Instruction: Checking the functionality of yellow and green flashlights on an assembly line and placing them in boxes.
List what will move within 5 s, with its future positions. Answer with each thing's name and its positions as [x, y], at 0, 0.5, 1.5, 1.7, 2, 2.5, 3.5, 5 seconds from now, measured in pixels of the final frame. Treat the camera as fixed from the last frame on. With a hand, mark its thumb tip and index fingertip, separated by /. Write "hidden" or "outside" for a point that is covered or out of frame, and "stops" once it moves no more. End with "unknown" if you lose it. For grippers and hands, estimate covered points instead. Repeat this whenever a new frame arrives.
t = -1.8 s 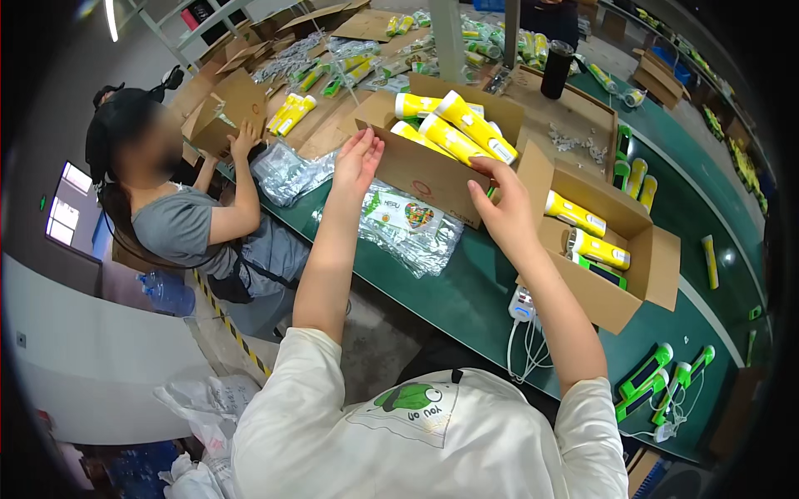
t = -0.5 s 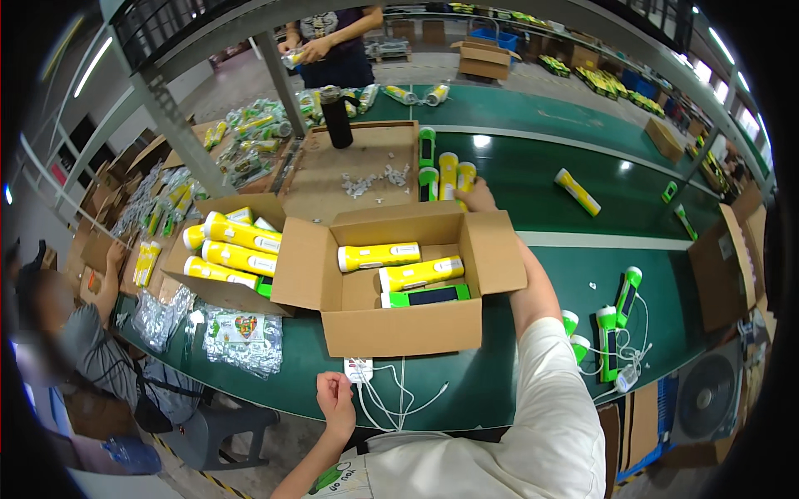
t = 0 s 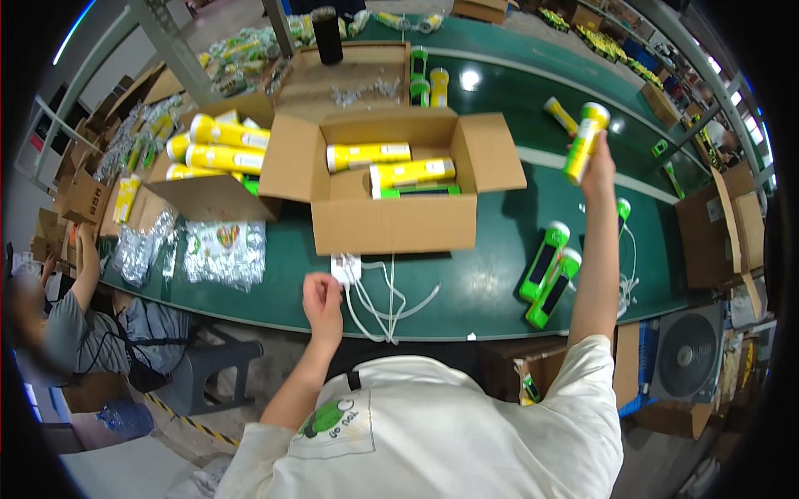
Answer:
yellow and green flashlight: [584, 142] [430, 365] [431, 339] [432, 342] [434, 339] [460, 319] [438, 327] [475, 319]
left hand: [334, 280]/[332, 282] [328, 283]/[326, 285] [323, 280]/[325, 278] [325, 283]/[326, 280] [327, 282]/[328, 281] [381, 319]/[378, 316] [438, 372]/[414, 361] [434, 352]/[427, 314]
right hand: [603, 130]/[583, 125] [442, 334]/[418, 340] [455, 312]/[423, 316] [454, 315]/[423, 321] [449, 309]/[423, 321] [483, 310]/[467, 288] [454, 294]/[426, 300] [499, 314]/[490, 288]

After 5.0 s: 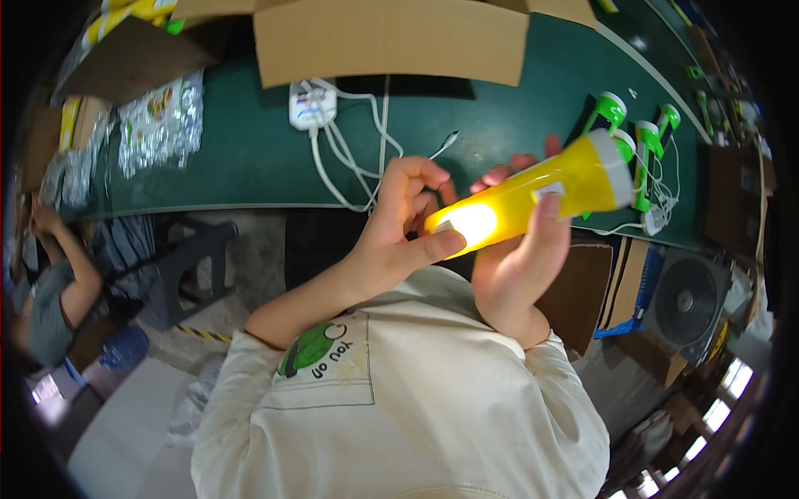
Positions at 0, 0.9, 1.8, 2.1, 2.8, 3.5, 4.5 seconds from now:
yellow and green flashlight: [531, 197] [532, 201] [537, 275] [536, 250] hidden hidden hidden
yellow and green flashlight: outside outside outside outside outside [653, 64] [464, 185]
open cardboard box: [390, 35] [390, 35] [390, 35] [390, 35] [390, 35] [390, 35] outside
left hand: [456, 241]/[442, 177] [482, 240]/[482, 186] [495, 262]/[497, 259] [501, 262]/[506, 254] [262, 164]/[260, 162] [261, 139]/[255, 137] [336, 26]/[312, 10]
right hand: [572, 198]/[551, 152] [559, 203]/[544, 181] [544, 273]/[538, 271] [564, 271]/[561, 269] outside [656, 66]/[638, 54] [481, 134]/[432, 147]

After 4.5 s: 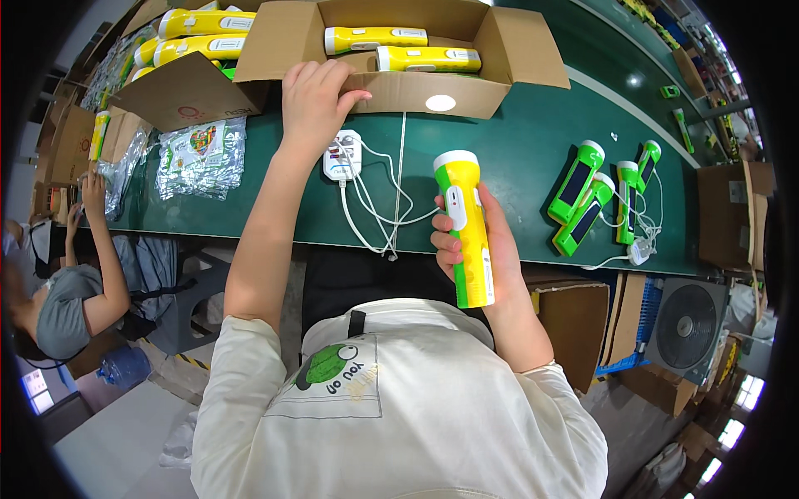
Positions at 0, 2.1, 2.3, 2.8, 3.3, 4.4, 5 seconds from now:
yellow and green flashlight: [466, 228] [503, 231] [495, 232] [479, 244] [444, 215] [502, 228] [491, 241]
white charging cable: [357, 232] [357, 232] [357, 232] [357, 232] [354, 228] [424, 233] [420, 253]
open cardboard box: [402, 60] [408, 85] stops
left hand: [367, 92]/[349, 76] [479, 268]/[463, 225] [433, 240]/[424, 220] [322, 161]/[316, 163] [353, 205]/[337, 195] [431, 259]/[428, 241] [417, 265]/[419, 250]
right hand: [479, 187]/[441, 199] [517, 224]/[494, 205] [517, 222]/[490, 204] [506, 211]/[450, 193] [442, 240]/[479, 179] [523, 210]/[481, 194] [508, 226]/[468, 211]

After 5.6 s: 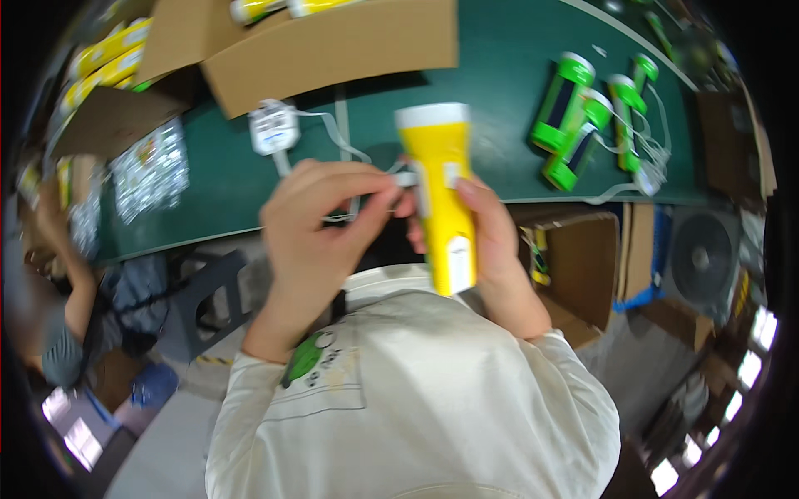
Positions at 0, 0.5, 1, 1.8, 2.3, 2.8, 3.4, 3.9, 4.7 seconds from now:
yellow and green flashlight: [442, 200] [410, 196] [447, 202] [495, 155] outside outside outside [317, 16] [317, 16]
white charging cable: [393, 181] [443, 192] [374, 198] [270, 164] [216, 150] [210, 153] [214, 140] [214, 141] [227, 141]
left hand: [375, 197]/[376, 185] [369, 195]/[372, 184] [377, 200]/[386, 187] [293, 163]/[291, 151] [234, 137]/[236, 129] [237, 146]/[241, 139] stops
right hand: [457, 175]/[407, 167] [438, 180]/[403, 175] [451, 176]/[414, 187] [510, 130]/[467, 117] outside outside outside outside unknown

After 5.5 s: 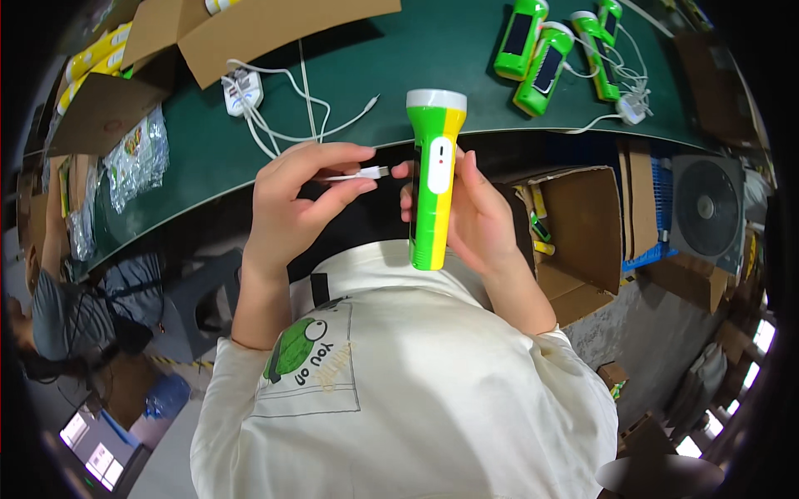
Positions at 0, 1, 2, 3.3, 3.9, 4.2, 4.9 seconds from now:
yellow and green flashlight: [433, 178] [421, 161] [414, 157] [447, 135] [456, 105] [449, 123] [468, 88]
white charging cable: [350, 176] [352, 155] [363, 140] [276, 127] [329, 123] [346, 108] [289, 97]
left hand: [364, 181]/[362, 162] [363, 157]/[364, 142] [354, 146]/[361, 125] [269, 130]/[271, 119] [377, 149]/[338, 106] [401, 141]/[359, 92] [318, 126]/[292, 78]
right hand: [474, 151]/[421, 145] [428, 134]/[396, 132] [416, 122]/[381, 129] [462, 87]/[421, 107] [487, 78]/[447, 66] [485, 110]/[461, 62] [514, 68]/[483, 45]

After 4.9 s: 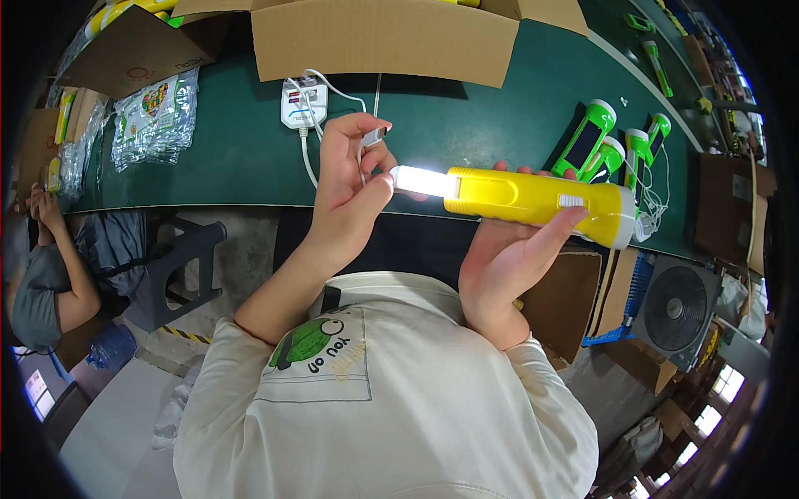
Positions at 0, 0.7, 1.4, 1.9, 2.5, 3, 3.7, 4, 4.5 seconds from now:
yellow and green flashlight: [537, 202] [482, 176] [456, 44] outside outside stops
yellow and green flashlight: hidden hidden hidden hidden outside outside outside [464, 182] [464, 179]
white charging cable: [370, 141] [408, 175] [260, 135] [268, 139] [284, 148] [310, 151] [286, 146] [266, 138] [385, 228]
left hand: [389, 185]/[381, 121] [449, 221]/[413, 176] [273, 129]/[276, 141] [282, 134]/[282, 143] [308, 145]/[298, 152] [333, 151]/[319, 154] [306, 140]/[297, 147] [286, 135]/[281, 140] [401, 238]/[389, 221]
right hand: [589, 219]/[567, 170] [511, 179]/[492, 155] [507, 8]/[443, 16] outside outside outside unknown

